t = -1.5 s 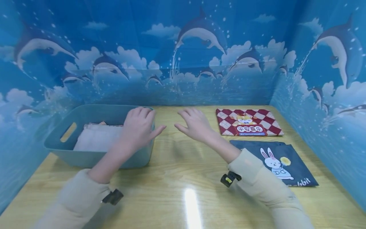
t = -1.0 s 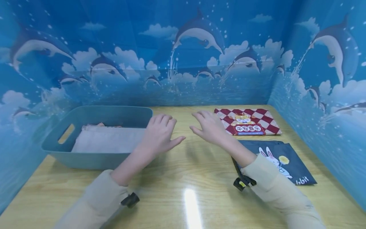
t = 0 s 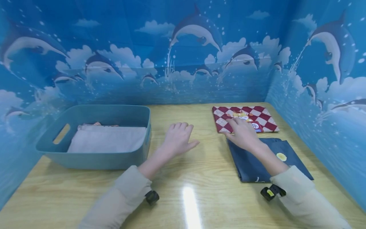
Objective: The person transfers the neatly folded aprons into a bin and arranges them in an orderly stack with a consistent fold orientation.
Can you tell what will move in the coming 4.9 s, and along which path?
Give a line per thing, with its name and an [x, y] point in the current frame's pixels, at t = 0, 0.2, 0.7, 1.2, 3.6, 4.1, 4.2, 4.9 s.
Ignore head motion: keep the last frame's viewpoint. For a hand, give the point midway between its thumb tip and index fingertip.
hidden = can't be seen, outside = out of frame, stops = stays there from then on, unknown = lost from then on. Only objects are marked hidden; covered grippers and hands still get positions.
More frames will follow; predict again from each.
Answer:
navy folded apron with rabbit print: [267, 158] [267, 158] [267, 158] [267, 158] [269, 158] [269, 159] [268, 159] [261, 153]
left hand: [195, 135] [201, 137] [216, 142] [229, 150] [237, 148] [237, 150] [237, 151] [229, 146]
right hand: [225, 127] [232, 129] [246, 132] [259, 133] unknown

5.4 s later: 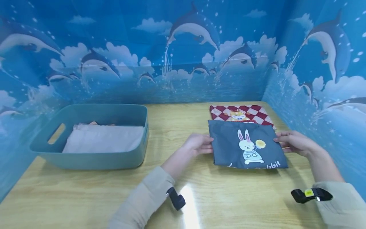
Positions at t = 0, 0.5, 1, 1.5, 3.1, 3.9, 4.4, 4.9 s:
navy folded apron with rabbit print: [246, 145] [235, 140] [226, 137] [220, 133] [195, 123] [171, 118] [159, 118] [147, 117]
left hand: [213, 139] [202, 133] [193, 130] [187, 125] [153, 113] [129, 107] unknown
right hand: [273, 139] [261, 134] [253, 131] [248, 129] [226, 113] [205, 108] [195, 108] [185, 108]

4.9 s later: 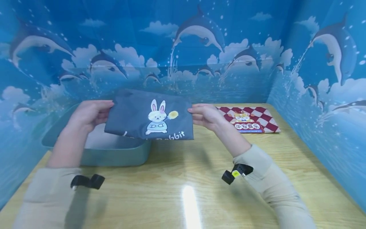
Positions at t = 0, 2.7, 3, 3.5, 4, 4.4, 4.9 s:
navy folded apron with rabbit print: [153, 116] [102, 119] [99, 120] [98, 122] [110, 135] stops
right hand: [190, 108] [140, 113] [140, 114] [139, 115] [145, 113] [149, 113] [150, 117]

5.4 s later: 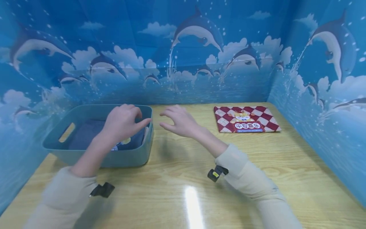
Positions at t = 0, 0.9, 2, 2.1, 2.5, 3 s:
left hand: [144, 121] [177, 125] [196, 124] [198, 123] [206, 118] [208, 114]
right hand: [159, 119] [190, 120] [226, 120] [229, 119] [241, 117] [257, 113]

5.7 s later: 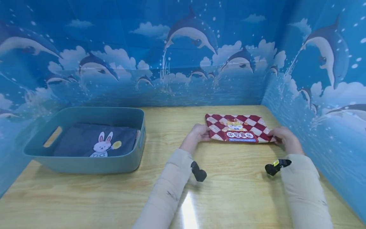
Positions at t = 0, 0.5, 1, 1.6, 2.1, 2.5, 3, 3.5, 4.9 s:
red and white checkered folded apron: [237, 128] [238, 130] [236, 128] [232, 128] [228, 126] [221, 121] [217, 117] [216, 113] [202, 106]
left hand: [210, 129] [211, 131] [208, 129] [203, 128] [199, 126] [191, 122] [186, 118] [183, 112] [165, 102]

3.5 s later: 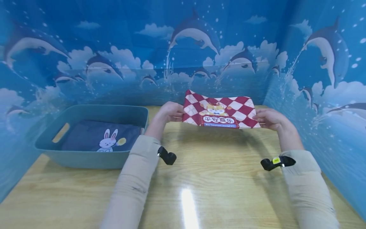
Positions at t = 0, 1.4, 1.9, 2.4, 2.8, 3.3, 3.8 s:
red and white checkered folded apron: [218, 112] [204, 105] [194, 102] [183, 102] [174, 102] [165, 103] [159, 104]
left hand: [185, 111] [169, 101] [157, 97] [146, 98] [136, 98] [126, 99] [118, 101]
right hand: [252, 115] [238, 109] [229, 106] [219, 106] [210, 105] [202, 106] [195, 105]

